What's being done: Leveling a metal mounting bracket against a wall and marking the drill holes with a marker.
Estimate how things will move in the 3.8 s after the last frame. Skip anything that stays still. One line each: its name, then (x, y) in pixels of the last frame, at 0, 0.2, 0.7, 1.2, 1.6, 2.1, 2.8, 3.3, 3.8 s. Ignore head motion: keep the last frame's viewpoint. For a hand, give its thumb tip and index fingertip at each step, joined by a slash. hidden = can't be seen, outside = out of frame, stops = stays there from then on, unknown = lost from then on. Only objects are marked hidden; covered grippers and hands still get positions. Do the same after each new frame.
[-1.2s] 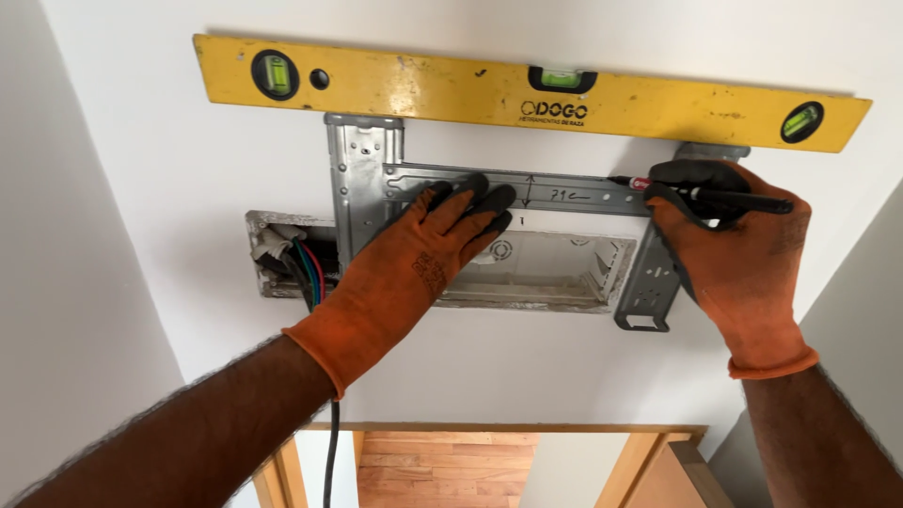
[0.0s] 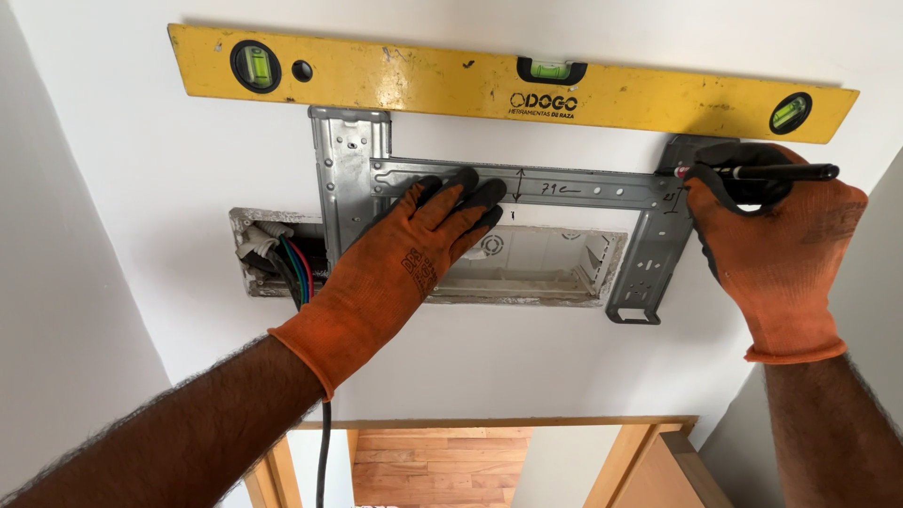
black and red marker: (755, 172) (757, 174) (750, 174) (725, 192) (710, 222) (707, 93) (669, 76) (684, 81) (662, 111)
yellow spirit level: (516, 87) (516, 87) (516, 87) (516, 87) (516, 87) (510, 83) (523, 88) (542, 87) (512, 118)
metal mounting bracket: (511, 188) (509, 187) (511, 186) (511, 186) (511, 185) (508, 186) (506, 184) (511, 179) (490, 232)
left hand: (424, 259)/(488, 221) (424, 258)/(488, 219) (427, 259)/(488, 219) (426, 256)/(488, 219) (426, 254)/(488, 218) (423, 249)/(487, 216) (479, 188)/(505, 167) (480, 200)/(491, 171) (485, 240)/(492, 212)
right hand: (694, 168)/(704, 180) (698, 168)/(706, 172) (699, 165)/(708, 151) (697, 187)/(695, 165) (685, 209)/(688, 191) (624, 142)/(678, 86) (609, 132)/(652, 80) (635, 126)/(658, 85) (619, 162)/(637, 116)

